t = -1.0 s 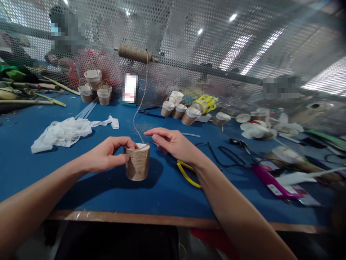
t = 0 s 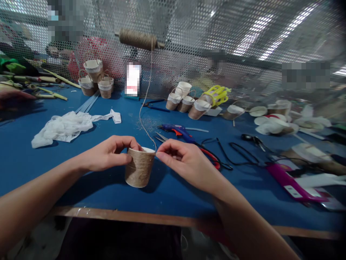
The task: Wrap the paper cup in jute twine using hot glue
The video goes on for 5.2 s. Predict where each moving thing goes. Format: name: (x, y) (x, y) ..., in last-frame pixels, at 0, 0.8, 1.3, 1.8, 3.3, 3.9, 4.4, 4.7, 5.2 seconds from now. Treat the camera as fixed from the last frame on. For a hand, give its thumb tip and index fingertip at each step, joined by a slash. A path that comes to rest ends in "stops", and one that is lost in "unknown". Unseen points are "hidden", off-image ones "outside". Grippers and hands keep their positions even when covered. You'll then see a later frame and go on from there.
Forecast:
jute twine strand: (140, 118) (140, 116) (139, 117) (141, 117) (142, 116) (140, 115) (138, 114) (135, 112) (136, 110)
left hand: (133, 160)/(136, 159) (138, 165)/(142, 161) (144, 159)/(141, 164) (142, 157)/(140, 161) (146, 158)/(140, 162) (144, 159)/(140, 162) (142, 159)/(138, 162) (142, 159)/(137, 160) (141, 157)/(136, 159)
right hand: (157, 153)/(158, 158) (155, 157)/(153, 162) (152, 159)/(149, 163) (154, 158)/(149, 160) (155, 160)/(151, 159) (155, 155)/(152, 157) (159, 148)/(152, 151) (142, 135)/(132, 137) (176, 127)/(176, 127)

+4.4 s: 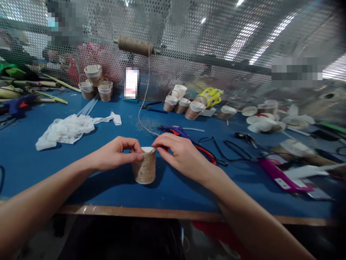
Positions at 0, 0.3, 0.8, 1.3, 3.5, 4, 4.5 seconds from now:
twine-wrapped paper cup: (144, 165) (144, 166) (144, 165) (144, 164) (147, 150) stops
blue hot glue gun: (176, 131) (174, 131) (173, 130) (188, 119) (186, 153) stops
left hand: (144, 157)/(140, 160) (144, 157)/(139, 158) (143, 155)/(138, 157) (139, 157)/(136, 158) (141, 147)/(137, 150) stops
right hand: (159, 147)/(152, 149) (143, 134)/(134, 137) (174, 127)/(174, 127) (180, 131)/(181, 130) (177, 154)/(174, 159) (176, 160)/(172, 159) (179, 163)/(174, 160)

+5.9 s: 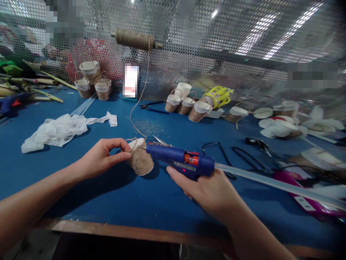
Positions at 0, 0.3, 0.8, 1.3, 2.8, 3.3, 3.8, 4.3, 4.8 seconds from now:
blue hot glue gun: (185, 159) (182, 162) (180, 165) (185, 159) (183, 162) (184, 153) (182, 150) (181, 142) (184, 128)
right hand: (170, 166)/(184, 183) (170, 168)/(173, 179) (170, 168)/(167, 174) (173, 171)/(169, 175) (171, 170)/(167, 176) (170, 163)/(186, 182) (168, 158)/(180, 170) (168, 153)/(173, 158) (179, 127)/(179, 136)

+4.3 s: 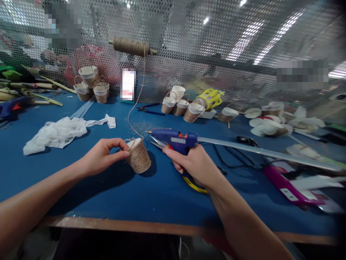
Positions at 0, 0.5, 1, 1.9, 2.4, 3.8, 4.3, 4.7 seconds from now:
twine-wrapped paper cup: (138, 156) (137, 158) (137, 162) (131, 174) (132, 174) (136, 183) (142, 176) (138, 176)
blue hot glue gun: (176, 140) (179, 128) (167, 133) (173, 137) stops
jute twine strand: (129, 113) (129, 113) (129, 113) (138, 117) stops
left hand: (129, 153)/(126, 156) (130, 153)/(127, 157) (131, 158)/(130, 159) (130, 160)/(130, 161) (129, 158)/(129, 160) (126, 160)/(126, 163) (139, 175)/(139, 165) (142, 168)/(136, 172)
right hand: (164, 151)/(168, 156) (174, 128)/(175, 136) (168, 130)/(170, 132) (150, 155)/(155, 161) (153, 158)/(156, 166) (154, 161)/(164, 167) (151, 164)/(158, 170) (149, 166)/(155, 173)

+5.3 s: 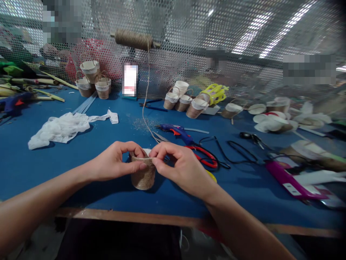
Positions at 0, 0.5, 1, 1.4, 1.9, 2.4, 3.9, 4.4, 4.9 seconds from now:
twine-wrapped paper cup: (143, 170) (143, 171) (134, 160) (137, 172) (138, 196) (143, 172) (144, 149) stops
blue hot glue gun: (178, 132) (178, 132) (178, 132) (176, 131) (174, 130) (173, 130) (180, 158) (181, 158) (184, 155)
jute twine strand: (143, 112) (142, 111) (142, 110) (153, 114) (132, 111) stops
left hand: (147, 164)/(141, 166) (146, 163)/(143, 167) (131, 148)/(128, 154) (131, 157)/(128, 162) (128, 173)/(128, 177) (135, 158)/(131, 162) (137, 145)/(133, 149) stops
right hand: (155, 159)/(161, 165) (153, 160)/(159, 168) (160, 152)/(166, 158) (172, 128)/(174, 132) (132, 109)/(133, 112) (178, 127)/(180, 128) (168, 163)/(175, 171) (169, 161)/(169, 167) (170, 160)/(170, 165)

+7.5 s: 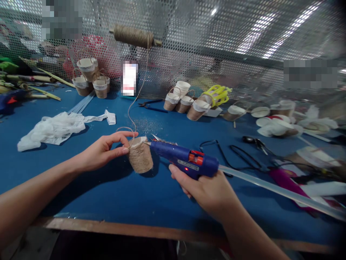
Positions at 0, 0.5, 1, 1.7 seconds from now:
right hand: (170, 164)/(172, 172) (172, 164)/(176, 180) (172, 168)/(175, 180) (170, 173)/(164, 176)

